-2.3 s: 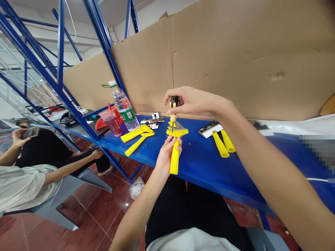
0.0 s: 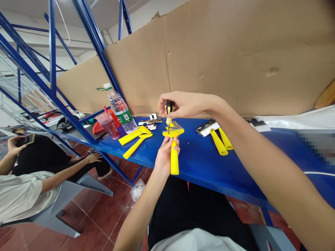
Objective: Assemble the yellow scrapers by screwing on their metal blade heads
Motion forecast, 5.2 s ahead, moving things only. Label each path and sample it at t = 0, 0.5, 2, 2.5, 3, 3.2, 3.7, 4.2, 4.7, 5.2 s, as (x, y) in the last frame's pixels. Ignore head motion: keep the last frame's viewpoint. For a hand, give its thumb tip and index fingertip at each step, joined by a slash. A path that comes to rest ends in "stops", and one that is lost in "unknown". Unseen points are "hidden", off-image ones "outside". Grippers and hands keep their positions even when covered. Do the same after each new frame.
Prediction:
black and yellow screwdriver: (169, 114) (168, 114) (167, 115) (168, 114) (165, 115) (166, 114) (169, 114) (167, 113) (180, 102) (178, 104)
right hand: (167, 122)/(163, 114) (165, 120)/(162, 112) (165, 121)/(165, 110) (165, 120)/(165, 109) (163, 122)/(162, 109) (165, 123)/(161, 110) (166, 121)/(165, 109) (164, 120)/(165, 108) (176, 110)/(178, 98) (173, 113)/(177, 101)

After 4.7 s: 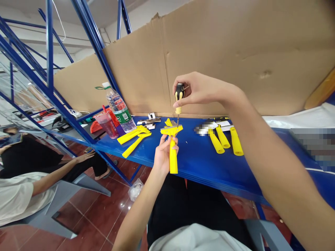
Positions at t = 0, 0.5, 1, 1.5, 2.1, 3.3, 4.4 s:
black and yellow screwdriver: (179, 102) (177, 103) (175, 107) (176, 110) stops
right hand: (175, 109)/(177, 98) (172, 112)/(176, 100) (170, 115)/(172, 102) (172, 116)/(175, 108) (172, 117)/(172, 108) (173, 118)/(173, 111) (171, 117)/(175, 110)

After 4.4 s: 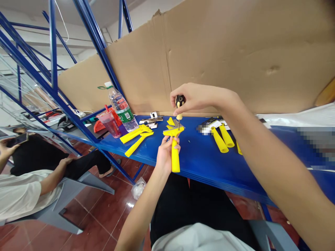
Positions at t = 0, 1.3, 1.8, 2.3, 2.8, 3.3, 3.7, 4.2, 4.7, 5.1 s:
right hand: (174, 116)/(178, 109) (174, 117)/(176, 108) (174, 116)/(177, 109) (177, 115)/(178, 107) (178, 117)/(179, 109) (180, 116)/(181, 107) (177, 116)/(183, 109) (178, 114)/(187, 113) stops

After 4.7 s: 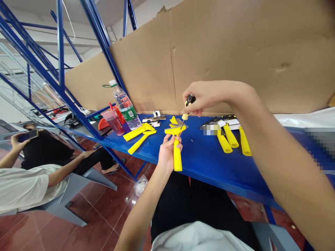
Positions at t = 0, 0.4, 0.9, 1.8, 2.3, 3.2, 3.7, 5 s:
black and yellow screwdriver: (186, 112) (186, 112) (186, 112) (192, 102) (202, 60) (164, 103) (169, 100) (170, 103)
yellow scraper with blade: (177, 146) (177, 146) (177, 145) (176, 144) (159, 136) (161, 145) (170, 131) (124, 131)
left hand: (176, 137)/(171, 133) (176, 137)/(171, 133) (176, 136)/(170, 132) (174, 135)/(168, 132) (158, 130)/(151, 128) (163, 136)/(170, 127) (175, 133)/(169, 123) (123, 126)/(118, 119)
right hand: (183, 116)/(189, 112) (183, 116)/(191, 113) (183, 115)/(189, 110) (187, 109)/(200, 103) (208, 70)/(203, 63) (164, 124)/(169, 119) (174, 117)/(180, 111) (167, 110)/(170, 110)

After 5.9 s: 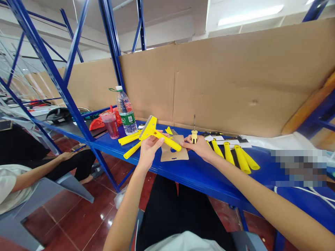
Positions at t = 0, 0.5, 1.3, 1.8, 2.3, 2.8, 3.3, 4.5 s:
black and yellow screwdriver: (194, 135) (194, 141) (192, 144) (198, 141) (196, 143) (190, 147) (188, 151) (189, 148)
yellow scraper with blade: (161, 137) (178, 144) (176, 140) (185, 134) (176, 137) (169, 144) (165, 149) (171, 144)
printed cardboard sleeve: (175, 149) (173, 149) (174, 143) (178, 137) (174, 139) (157, 130) (151, 137) (156, 133)
left hand: (165, 138)/(162, 130) (176, 147)/(174, 146) (171, 141)/(168, 138) (170, 149)/(176, 133) (175, 143)/(169, 132) (157, 131)/(155, 127) (162, 136)/(166, 133) (157, 134)/(152, 130)
right hand: (179, 145)/(192, 144) (179, 150)/(189, 149) (179, 153)/(190, 153) (180, 150)/(195, 150) (179, 155)/(190, 153) (177, 162)/(189, 157) (175, 168)/(188, 160) (173, 158)/(189, 157)

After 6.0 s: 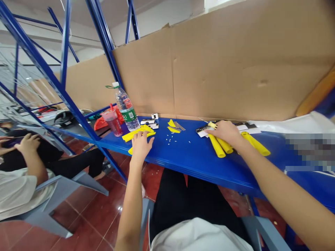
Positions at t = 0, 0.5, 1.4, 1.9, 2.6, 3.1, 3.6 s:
black and yellow screwdriver: hidden (201, 127) (188, 138) (176, 123) (179, 112) (169, 113) (166, 124)
yellow scraper handle: (140, 141) (152, 130) (159, 136) (157, 137) (159, 137) (163, 137) (165, 148)
thin metal blade: hidden hidden hidden hidden (179, 119) (168, 121) (174, 131)
left hand: (153, 138)/(149, 134) (155, 131)/(154, 124) (161, 131)/(161, 129) (158, 131)/(158, 129) (160, 131)/(159, 129) (165, 132)/(163, 130) (170, 134)/(172, 137)

